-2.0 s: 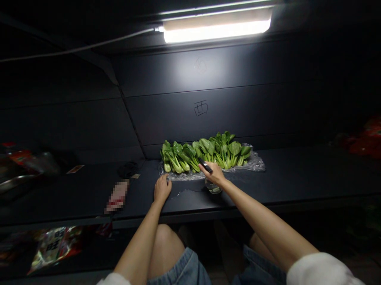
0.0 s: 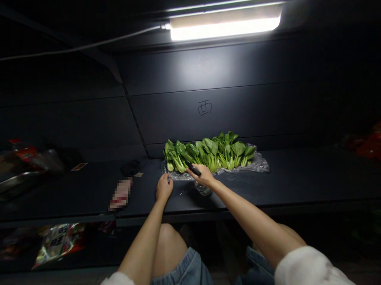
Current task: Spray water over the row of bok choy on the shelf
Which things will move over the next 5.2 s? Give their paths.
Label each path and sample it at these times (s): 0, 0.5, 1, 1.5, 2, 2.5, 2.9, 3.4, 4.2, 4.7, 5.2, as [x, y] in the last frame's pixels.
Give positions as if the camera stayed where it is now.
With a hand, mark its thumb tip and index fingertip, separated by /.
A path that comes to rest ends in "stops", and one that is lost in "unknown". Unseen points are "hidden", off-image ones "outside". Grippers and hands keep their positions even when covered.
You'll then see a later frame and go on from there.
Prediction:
clear spray bottle with black nozzle: [202, 182] [202, 182] [208, 181] [214, 179] [220, 180] [227, 179] [232, 179] [237, 179] [248, 180] [252, 179] [254, 180]
left hand: [170, 178]/[171, 174] [170, 179]/[171, 175] [170, 179]/[171, 175] [170, 179]/[170, 175] [170, 179]/[170, 175] [170, 179]/[170, 175] [170, 177]/[170, 174] [176, 176]/[176, 171] [181, 176]/[182, 171] stops
right hand: [186, 170]/[191, 174] [187, 169]/[191, 173] [195, 166]/[198, 172] [203, 164]/[206, 170] [209, 163]/[212, 170] [217, 162]/[218, 168] [222, 161]/[223, 168] [228, 160]/[227, 166] [238, 160]/[238, 169] [243, 160]/[243, 168] [246, 160]/[245, 168]

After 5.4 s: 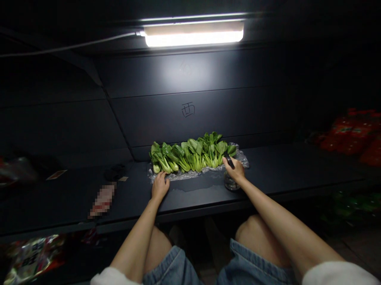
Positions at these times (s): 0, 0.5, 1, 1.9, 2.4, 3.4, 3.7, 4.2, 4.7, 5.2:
clear spray bottle with black nozzle: [231, 176] [221, 177] [212, 178] [201, 179] [196, 180] [187, 182] [184, 183] [184, 184] [190, 182] [200, 180]
left hand: [166, 178]/[167, 173] [165, 179]/[166, 173] [160, 180]/[162, 174] [159, 182]/[160, 176] [159, 182]/[160, 176] [154, 183]/[155, 177] stops
right hand: [223, 158]/[224, 165] [212, 159]/[213, 166] [200, 163]/[204, 169] [187, 167]/[191, 171] [181, 169]/[185, 172] [170, 173]/[174, 175] [166, 174]/[170, 175] [167, 176]/[170, 175] [175, 171]/[179, 175] [187, 166]/[191, 171]

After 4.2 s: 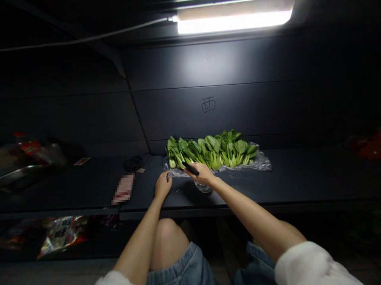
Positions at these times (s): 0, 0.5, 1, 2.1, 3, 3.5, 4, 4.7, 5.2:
clear spray bottle with black nozzle: [201, 180] [208, 180] [218, 179] [238, 177] [245, 176] [251, 174] [257, 173] stops
left hand: [169, 176]/[170, 172] [169, 177]/[170, 172] [170, 175]/[170, 170] [182, 174]/[182, 168] [184, 174]/[184, 169] [184, 174]/[184, 168] [197, 166]/[192, 152] [204, 174]/[192, 156] [208, 172]/[203, 167]
right hand: [185, 171]/[187, 171] [194, 167]/[197, 171] [206, 163]/[209, 169] [228, 159]/[230, 167] [238, 158]/[236, 164] [244, 161]/[258, 148] [233, 161]/[239, 143] [221, 171]/[226, 151] [215, 172]/[216, 169]

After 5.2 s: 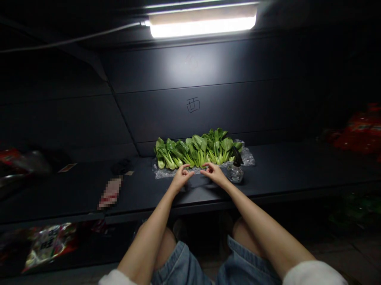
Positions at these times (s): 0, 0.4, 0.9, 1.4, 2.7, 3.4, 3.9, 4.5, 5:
clear spray bottle with black nozzle: [237, 169] [237, 169] [237, 169] [237, 169] [215, 170] [204, 174] [206, 173] [207, 170] [206, 170]
left hand: [194, 171]/[191, 166] [172, 151]/[177, 171] [177, 152]/[183, 171] [186, 156]/[196, 167] [218, 165]/[217, 158] [209, 168]/[210, 164] [212, 167]/[213, 165] [211, 163]/[211, 160] [209, 162]/[210, 159]
right hand: [201, 170]/[202, 167] [218, 146]/[216, 165] [212, 149]/[211, 167] [232, 154]/[220, 162] [231, 156]/[230, 156] [235, 154]/[231, 156] [235, 154]/[230, 156] stops

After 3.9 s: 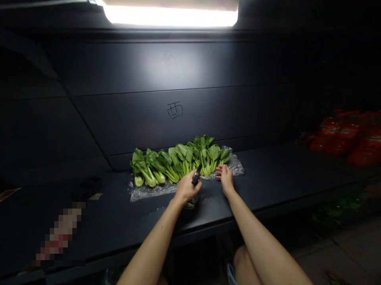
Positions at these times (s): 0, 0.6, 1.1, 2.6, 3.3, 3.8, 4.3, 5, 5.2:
clear spray bottle with black nozzle: [192, 193] [192, 188] [192, 188] [190, 186] [182, 190] [173, 193] [162, 194] [154, 197] [152, 198]
left hand: [198, 182]/[200, 179] [198, 177]/[198, 173] [195, 176]/[196, 172] [193, 179]/[192, 171] [184, 180]/[184, 174] [177, 181]/[177, 176] [167, 181]/[166, 176] unknown
right hand: [223, 163]/[218, 166] [222, 163]/[216, 166] [220, 163]/[215, 166] [212, 165]/[208, 168] [210, 166]/[205, 169] [206, 166]/[202, 168] [194, 170]/[191, 169] [189, 173]/[189, 168] [188, 173]/[188, 168]

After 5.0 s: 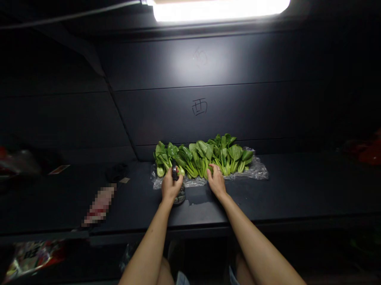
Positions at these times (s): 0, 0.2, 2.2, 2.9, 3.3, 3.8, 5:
clear spray bottle with black nozzle: [177, 188] [175, 188] [164, 193] [170, 194] [173, 194] [179, 192] [191, 185]
right hand: [208, 169]/[208, 165] [207, 170]/[207, 165] [205, 172]/[207, 165] [206, 172]/[208, 165] [208, 172]/[211, 165] [212, 172]/[213, 164] [219, 170]/[220, 163]

